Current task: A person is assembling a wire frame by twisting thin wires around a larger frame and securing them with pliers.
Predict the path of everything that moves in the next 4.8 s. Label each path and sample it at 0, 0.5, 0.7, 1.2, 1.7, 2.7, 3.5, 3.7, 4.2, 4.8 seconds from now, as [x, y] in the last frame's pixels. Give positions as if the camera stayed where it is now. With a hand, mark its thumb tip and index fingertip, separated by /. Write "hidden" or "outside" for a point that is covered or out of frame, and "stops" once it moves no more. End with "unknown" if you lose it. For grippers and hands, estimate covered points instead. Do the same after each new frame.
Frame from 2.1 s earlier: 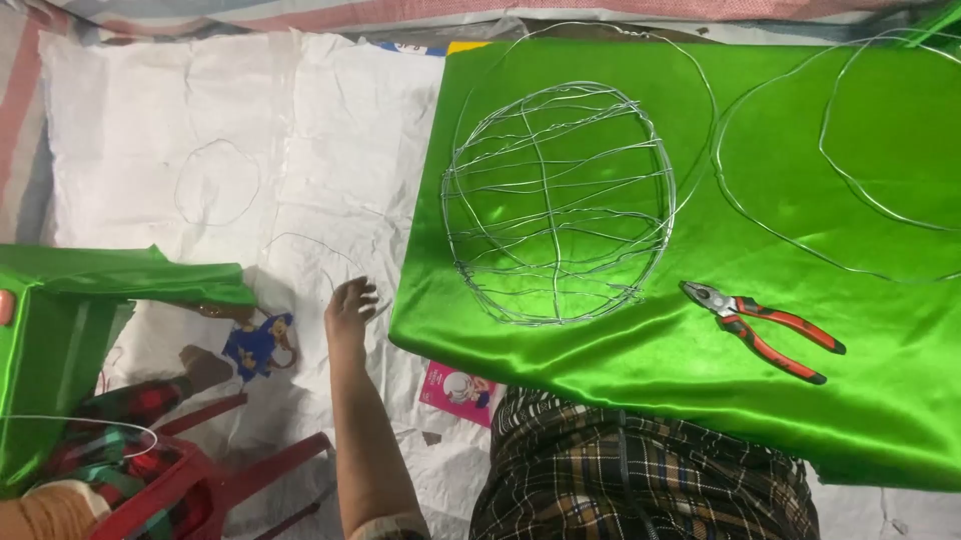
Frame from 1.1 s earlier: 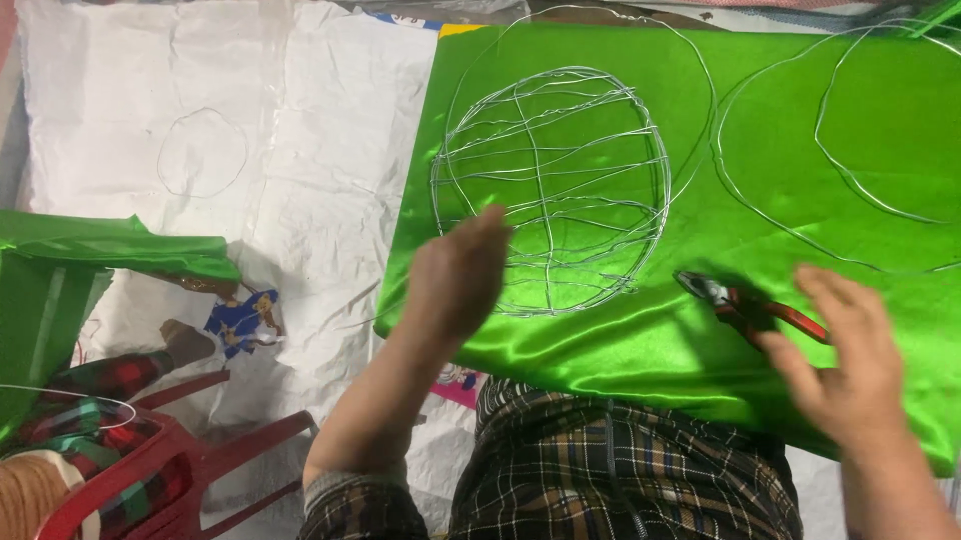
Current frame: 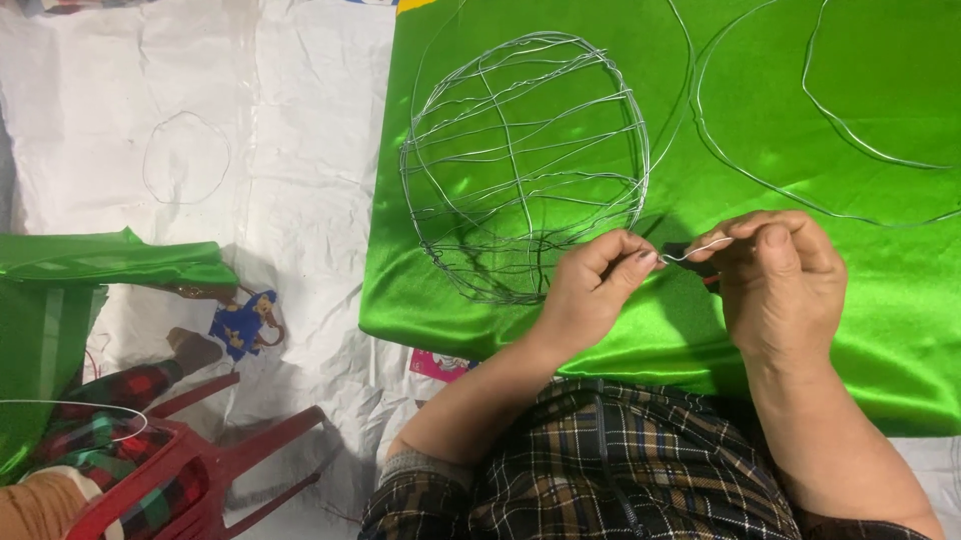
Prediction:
red and black pliers: [707, 273] [707, 273] [707, 273] [707, 273] [707, 273] [707, 273] [734, 272] [723, 296] [676, 299] [673, 293]
long thin silver wire strand: [661, 256] [660, 264] [652, 263] [655, 262] [656, 261] [668, 262] [626, 245] [634, 254] [641, 258] [638, 265]
left hand: [651, 260]/[658, 265] [653, 273]/[660, 269] [646, 268]/[651, 265] [648, 271]/[651, 270] [652, 268]/[650, 271] [661, 270]/[661, 271] [619, 255]/[627, 252] [624, 262]/[632, 263] [628, 266]/[633, 269] [626, 272]/[637, 280]
right hand: [762, 232]/[740, 235] [710, 207]/[691, 217] [684, 194]/[664, 204] [725, 216]/[703, 214] [745, 188]/[704, 165] [723, 185]/[713, 196] [742, 299]/[748, 243] [731, 321]/[699, 300] [670, 328]/[669, 257] [671, 303]/[673, 244]

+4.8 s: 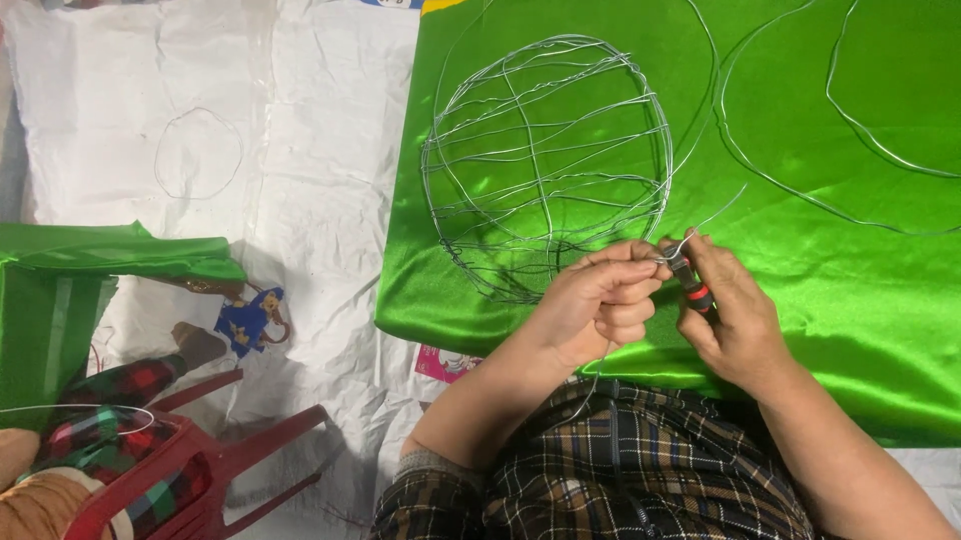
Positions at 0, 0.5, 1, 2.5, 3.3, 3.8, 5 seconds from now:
red and black pliers: [695, 288] [700, 287] [696, 291] [665, 269] [664, 295] [662, 288] [656, 281]
long thin silver wire strand: [662, 260] [665, 269] [665, 271] [583, 289] [603, 281] [608, 276] [596, 276]
left hand: [649, 266]/[661, 274] [655, 275]/[664, 283] [651, 282]/[668, 280] [548, 285]/[545, 314] [596, 277]/[566, 299] [597, 279]/[598, 288] [585, 308]/[588, 259]
right hand: [690, 301]/[694, 241] [694, 295]/[691, 242] [680, 291]/[678, 239] [684, 278]/[651, 224] [658, 327]/[640, 311] [656, 314]/[637, 300] [647, 303]/[636, 263]

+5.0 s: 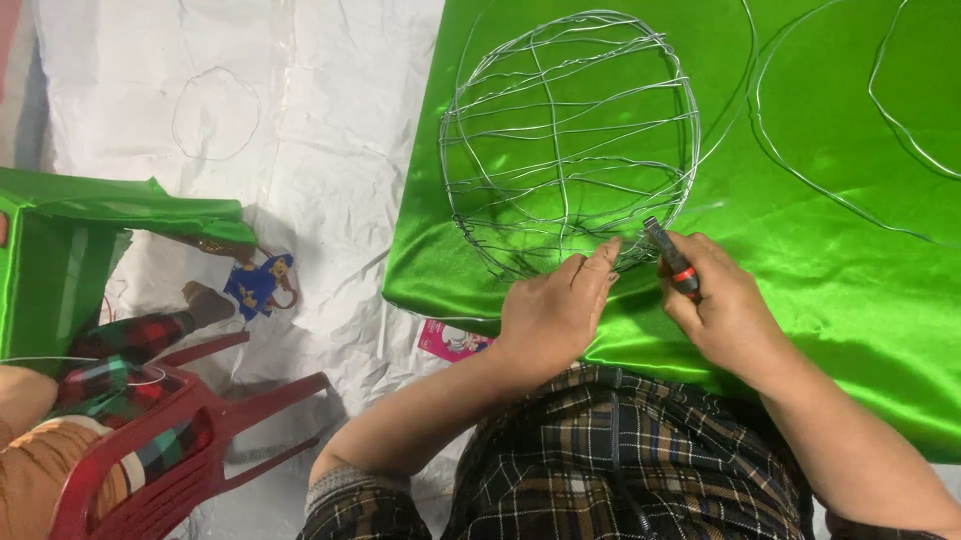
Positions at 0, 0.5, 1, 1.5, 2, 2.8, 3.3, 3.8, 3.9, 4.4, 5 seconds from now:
red and black pliers: [679, 268] [662, 256] [668, 259] [684, 297] [663, 302] [648, 290] [625, 263] [638, 260] [643, 260] [687, 299] [709, 282]
long thin silver wire strand: [619, 258] [602, 266] [591, 252] [591, 276] [612, 287] [606, 288] [596, 285] [605, 301] [591, 289] [604, 286] [649, 283]
left hand: [604, 290]/[612, 240] [582, 294]/[612, 288] [586, 265]/[614, 263] [584, 282]/[603, 268] [611, 306]/[624, 294] [590, 302]/[614, 302] [584, 311]/[612, 310] [590, 332]/[612, 338] [581, 320]/[609, 319] [593, 307]/[606, 313] [640, 304]/[664, 301]
right hand: [667, 291]/[659, 249] [660, 275]/[657, 226] [666, 290]/[644, 220] [680, 328]/[636, 306] [666, 329]/[627, 319] [633, 311]/[614, 290] [613, 258]/[614, 223] [630, 237]/[627, 207] [624, 273]/[618, 216] [688, 329]/[651, 311] [707, 313]/[684, 264]

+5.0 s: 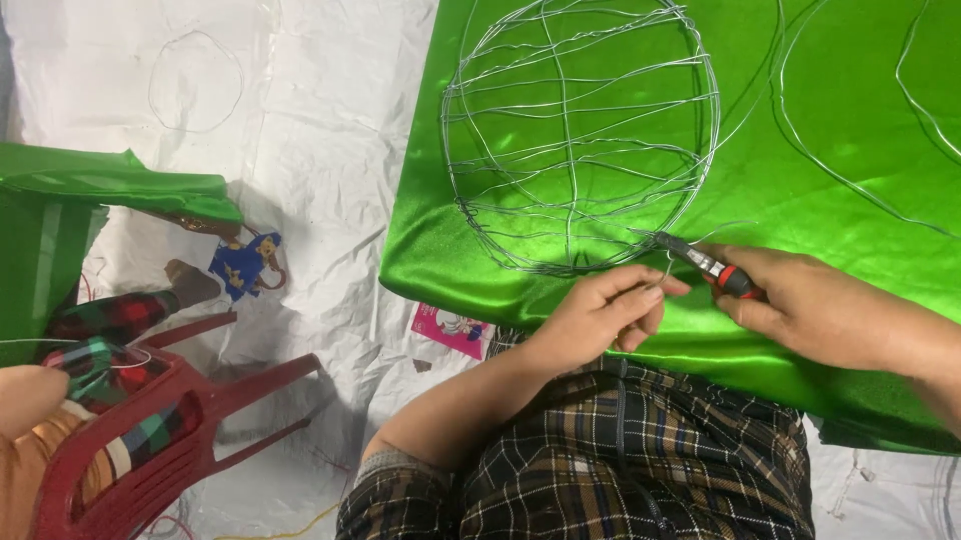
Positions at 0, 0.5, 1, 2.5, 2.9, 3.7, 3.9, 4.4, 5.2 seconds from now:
red and black pliers: [722, 274] [710, 272] [719, 277] [753, 243] [745, 239] [764, 254] [760, 265] [755, 254] [764, 255]
long thin silver wire strand: [662, 276] [663, 265] [650, 256] [724, 213] [718, 209] [707, 245] [702, 267] [699, 245] [722, 224]
left hand: [652, 298]/[677, 295] [657, 284]/[677, 287] [648, 276]/[671, 273] [723, 225]/[727, 210] [721, 219]/[729, 212] [703, 256]/[718, 262] [695, 273]/[712, 288] [690, 256]/[710, 272] [725, 239]/[743, 245]
right hand: [720, 307]/[696, 255] [729, 295]/[709, 226] [710, 318]/[692, 233] [751, 264]/[810, 201] [739, 257]/[787, 196] [791, 251]/[765, 199] [783, 244]/[756, 206] [760, 261]/[756, 193] [738, 284]/[768, 199]

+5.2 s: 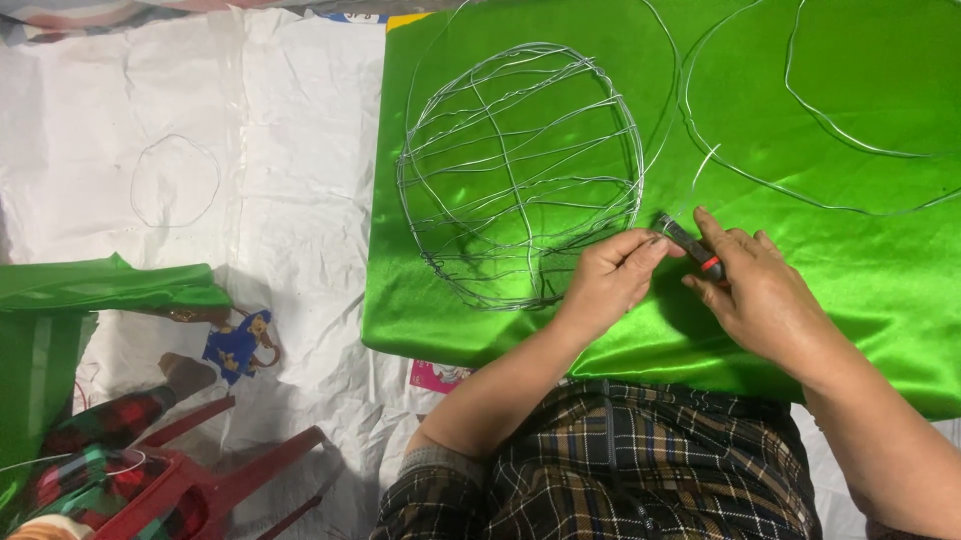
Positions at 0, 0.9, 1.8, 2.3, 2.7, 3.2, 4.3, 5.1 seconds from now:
red and black pliers: [704, 258] [695, 267] [684, 259] [705, 249] [688, 254] [684, 269] [693, 299] [687, 306]
long thin silver wire strand: [659, 237] [636, 242] [629, 242] [636, 221] [632, 207] [639, 209] [648, 231] [648, 236]
left hand: [660, 251]/[678, 253] [642, 249]/[637, 246] [634, 243]/[620, 255] [628, 231]/[639, 223] [628, 219]/[634, 210] [631, 228]/[640, 232] [640, 242]/[653, 225] [638, 246]/[659, 229]
right hand: [689, 288]/[696, 209] [683, 297]/[681, 219] [698, 281]/[685, 209] [689, 280]/[695, 202] [669, 286]/[676, 211] [668, 301]/[661, 249] [697, 320]/[646, 291] [692, 326]/[647, 316]

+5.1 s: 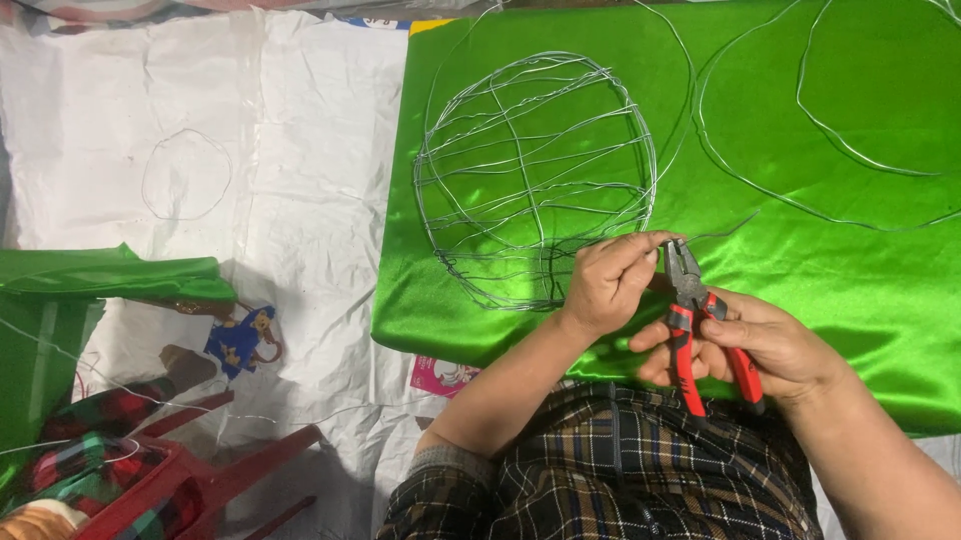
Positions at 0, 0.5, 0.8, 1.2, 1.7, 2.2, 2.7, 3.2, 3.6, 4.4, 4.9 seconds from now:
red and black pliers: [698, 312] [700, 314] [699, 314] [697, 312] [702, 302] [714, 260] [708, 358] [674, 344] [665, 315] [702, 257] [697, 278]
long thin silver wire strand: [661, 243] [659, 244] [659, 248] [656, 253] [640, 274] [629, 245] [638, 226] [641, 250] [630, 248] [633, 256] [634, 269]
left hand: [651, 253]/[671, 236] [652, 253]/[667, 234] [655, 255]/[670, 238] [652, 263]/[672, 247] [631, 280]/[647, 272] [613, 255]/[633, 237] [626, 238]/[640, 215] [633, 262]/[647, 234] [623, 251]/[618, 255] [628, 269]/[623, 287] [624, 280]/[612, 296]
right hand: [702, 331]/[657, 321] [709, 331]/[664, 316] [695, 330]/[667, 313] [686, 330]/[658, 267] [701, 338]/[692, 240] [726, 299]/[719, 197] [718, 394]/[650, 329] [688, 363]/[614, 331] [660, 334]/[619, 315] [681, 288]/[684, 242] [687, 314]/[674, 269]

